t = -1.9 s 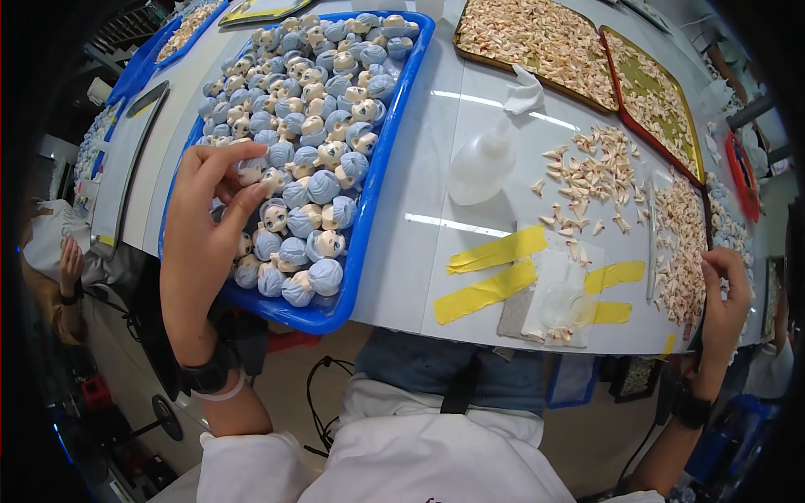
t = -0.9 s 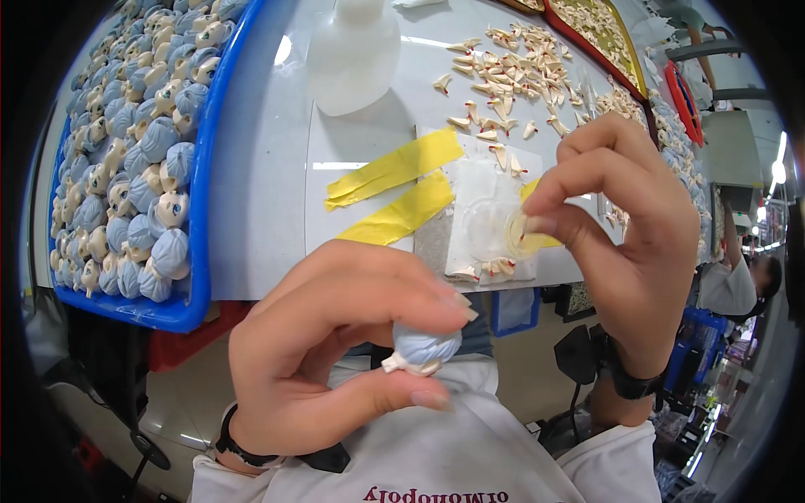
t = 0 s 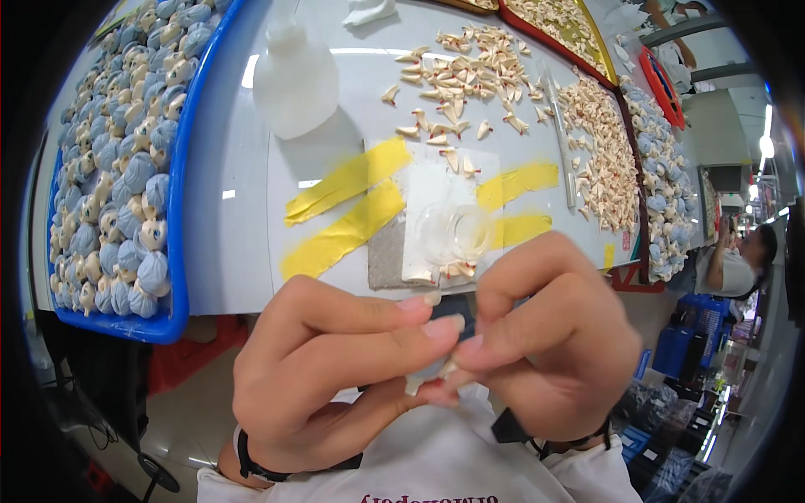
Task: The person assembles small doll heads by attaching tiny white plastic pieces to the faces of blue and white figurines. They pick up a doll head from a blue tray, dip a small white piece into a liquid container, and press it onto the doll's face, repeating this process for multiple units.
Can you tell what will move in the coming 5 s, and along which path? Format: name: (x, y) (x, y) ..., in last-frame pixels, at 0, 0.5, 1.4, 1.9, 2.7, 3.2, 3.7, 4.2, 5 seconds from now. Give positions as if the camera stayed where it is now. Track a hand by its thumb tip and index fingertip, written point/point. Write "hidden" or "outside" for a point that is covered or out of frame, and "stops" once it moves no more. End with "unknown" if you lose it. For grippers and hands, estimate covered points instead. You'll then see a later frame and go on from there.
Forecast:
blue-haired doll head: (425, 371) (367, 332) (354, 344) (357, 340) (391, 342) (395, 352) (375, 333) (401, 334) (412, 354)
small white plastic ear: (449, 367) (386, 341) (356, 358) (332, 347) (364, 335) (366, 337) (368, 334) (369, 329) (379, 363)
small white plastic ear: (513, 121) (502, 126) hidden hidden (563, 182) (562, 199) (483, 236) (511, 261) (454, 353)
left hand: (449, 403)/(419, 334) (398, 354)/(363, 297) (411, 404)/(348, 283) (408, 412)/(342, 271) (414, 385)/(387, 326) (415, 405)/(392, 327) (405, 394)/(371, 301) (444, 410)/(387, 286) (452, 414)/(396, 312)
right hand: (464, 341)/(494, 343) (525, 127)/(530, 117) (618, 242)/(623, 205) (626, 189)/(631, 176) (574, 189)/(580, 175) (569, 204)/(583, 188) (519, 241)/(526, 227) (523, 260)/(539, 250) (454, 395)/(504, 325)

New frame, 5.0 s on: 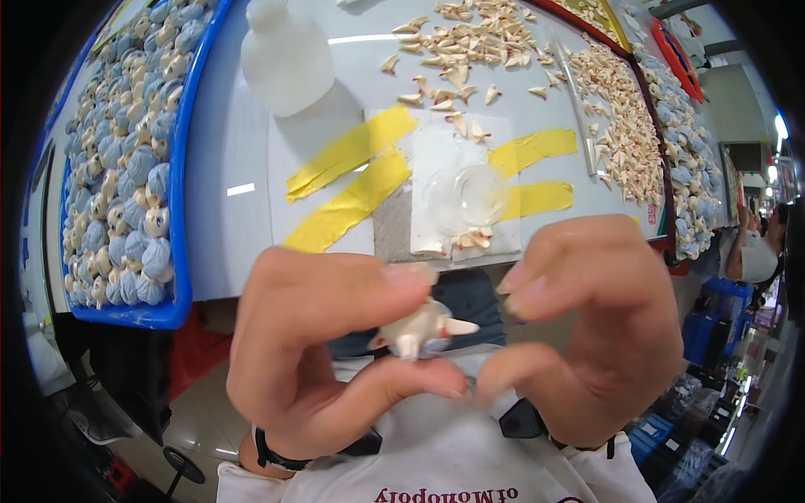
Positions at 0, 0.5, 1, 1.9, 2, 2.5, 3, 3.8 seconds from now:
blue-haired doll head: (415, 329) (716, 178) hidden hidden hidden hidden hidden hidden
blue-haired doll head: hidden hidden hidden hidden hidden (108, 185) (69, 205) (342, 318)
small white plastic ear: hidden hidden hidden hidden hidden hidden (670, 133) (480, 186)
left hand: (461, 397)/(395, 282) (191, 295)/(150, 238) (107, 201)/(92, 142) (97, 210)/(95, 180) (95, 219)/(90, 198) (111, 196)/(104, 152) (79, 212)/(64, 185) (379, 416)/(333, 264)
right hand: (463, 376)/(512, 293) (706, 174)/(706, 163) (675, 155)/(674, 138) (665, 136)/(666, 133) (664, 140)/(663, 134) (671, 131)/(669, 127) (678, 136)/(680, 125) (518, 182)/(515, 159)

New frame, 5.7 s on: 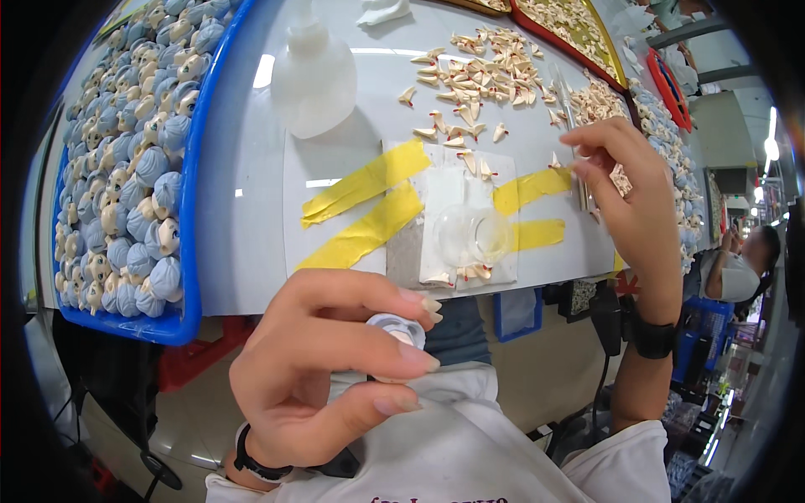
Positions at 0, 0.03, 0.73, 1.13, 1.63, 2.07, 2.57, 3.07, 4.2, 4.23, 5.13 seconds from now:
blue-haired doll head: (396, 342) (399, 345) (394, 360) (390, 351) (392, 357) (393, 365) (405, 370) (415, 359) (437, 353) (438, 355) (444, 378)
small white plastic ear: hidden hidden (361, 346) (354, 344) (357, 352) (359, 357) (370, 363) (379, 351) (403, 355) (404, 357) (416, 394)
small white plastic ear: (555, 161) (561, 160) (615, 227) (615, 258) (625, 289) (635, 327) (588, 268) (539, 219) (511, 344) (505, 359) (470, 371)
left hand: (429, 415)/(397, 362) (430, 416)/(400, 364) (437, 415)/(380, 323) (405, 408)/(375, 297) (408, 406)/(377, 306) (403, 434)/(392, 321) (413, 431)/(407, 326) (430, 418)/(403, 312) (476, 422)/(426, 300) (478, 422)/(427, 303) (474, 441)/(433, 338)
right hand: (583, 163)/(584, 153) (584, 168)/(585, 157) (619, 230)/(627, 206) (626, 263)/(618, 243) (609, 288)/(615, 263) (636, 339)/(649, 331) (589, 273)/(618, 267) (552, 230)/(566, 215) (521, 336)/(545, 313) (512, 366)/(536, 338) (482, 356)/(500, 361)

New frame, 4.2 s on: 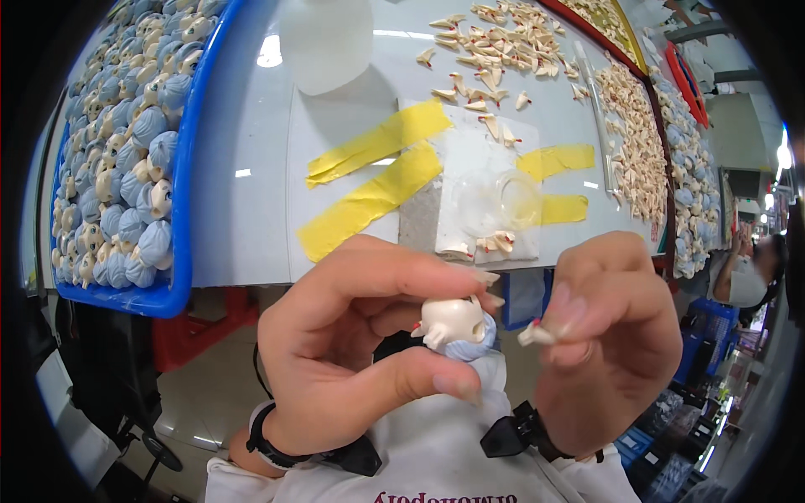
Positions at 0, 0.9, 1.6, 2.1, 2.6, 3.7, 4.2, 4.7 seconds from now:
blue-haired doll head: (457, 328) (462, 359) (486, 349) (729, 244) hidden hidden hidden hidden
blue-haired doll head: hidden hidden hidden hidden hidden hidden (78, 192) (65, 175)
small white plastic ear: (418, 329) (428, 375) (458, 339) hidden hidden hidden hidden hidden
small white plastic ear: (535, 334) (489, 351) (510, 350) hidden hidden hidden hidden hidden
left hand: (504, 408)/(445, 269) (489, 431)/(449, 311) (490, 400)/(413, 237) (261, 317)/(244, 234) unknown
right hand: (541, 343)/(567, 314) (501, 335)/(523, 340) (471, 402)/(498, 288) (732, 246)/(740, 233) (738, 220)/(741, 205) (675, 174)/(673, 161) (686, 226)/(690, 220) (669, 181)/(677, 168)

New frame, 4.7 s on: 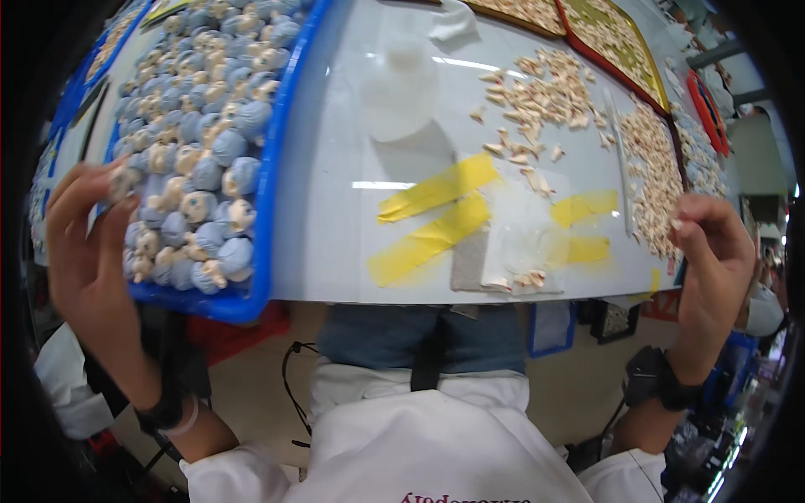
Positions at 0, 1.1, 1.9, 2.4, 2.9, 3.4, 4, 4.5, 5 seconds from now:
blue-haired doll head: (126, 180) (460, 353) (495, 378) (459, 378) (424, 327) (452, 349) (459, 355) (497, 365) (501, 371)
small white plastic ear: (677, 224) (546, 238) (523, 384) (487, 378) (424, 344) (427, 345) (429, 345) (465, 362) (473, 371)
small white plastic ear: (556, 152) (556, 152) (556, 152) (556, 152) (576, 170) (638, 257) (544, 255) (519, 367) (520, 367)
left hand: (119, 213)/(108, 191) (494, 397)/(477, 337) (506, 421)/(497, 342) (466, 380)/(474, 333) (470, 387)/(415, 295) (472, 418)/(449, 381) (479, 414)/(456, 321) (503, 426)/(479, 328) (513, 435)/(489, 335)
right hand: (679, 225)/(687, 212) (566, 241)/(587, 223) (513, 388)/(550, 365) (613, 286)/(639, 271) (593, 167)/(595, 158) (647, 255)/(654, 246) (581, 254)/(583, 247) (510, 377)/(550, 367) (513, 385)/(546, 364)

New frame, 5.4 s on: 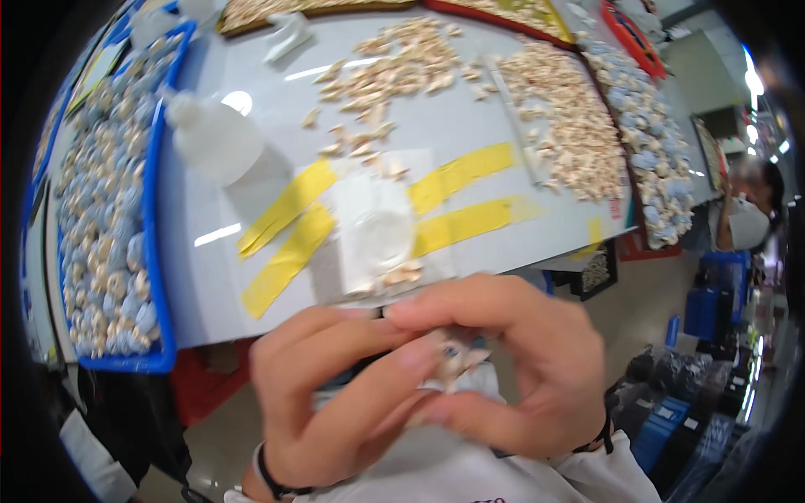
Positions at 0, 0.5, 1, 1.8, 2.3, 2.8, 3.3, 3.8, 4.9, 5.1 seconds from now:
blue-haired doll head: hidden hidden hidden (94, 278) (89, 291) (67, 313) (86, 350) (222, 426) (300, 361) (309, 384)
small white plastic ear: hidden hidden (586, 149) (630, 135) (625, 137) (623, 139) (627, 139) hidden (442, 216) (409, 231)
left hand: (445, 388)/(418, 351) (54, 323)/(47, 290) (94, 273)/(99, 237) (92, 288)/(91, 261) (86, 296)/(85, 276) (71, 327)/(68, 310) (92, 366)/(88, 353) (281, 480)/(224, 443) (315, 410)/(304, 340) (317, 429)/(307, 360)
right hand: (430, 402)/(429, 296) (701, 166)/(700, 151) (598, 153)/(599, 140) (636, 139)/(637, 134) (635, 142)/(632, 137) (633, 143)/(630, 137) (639, 142)/(634, 135) (635, 147)/(634, 136) (455, 218)/(464, 190) (448, 214)/(434, 196)

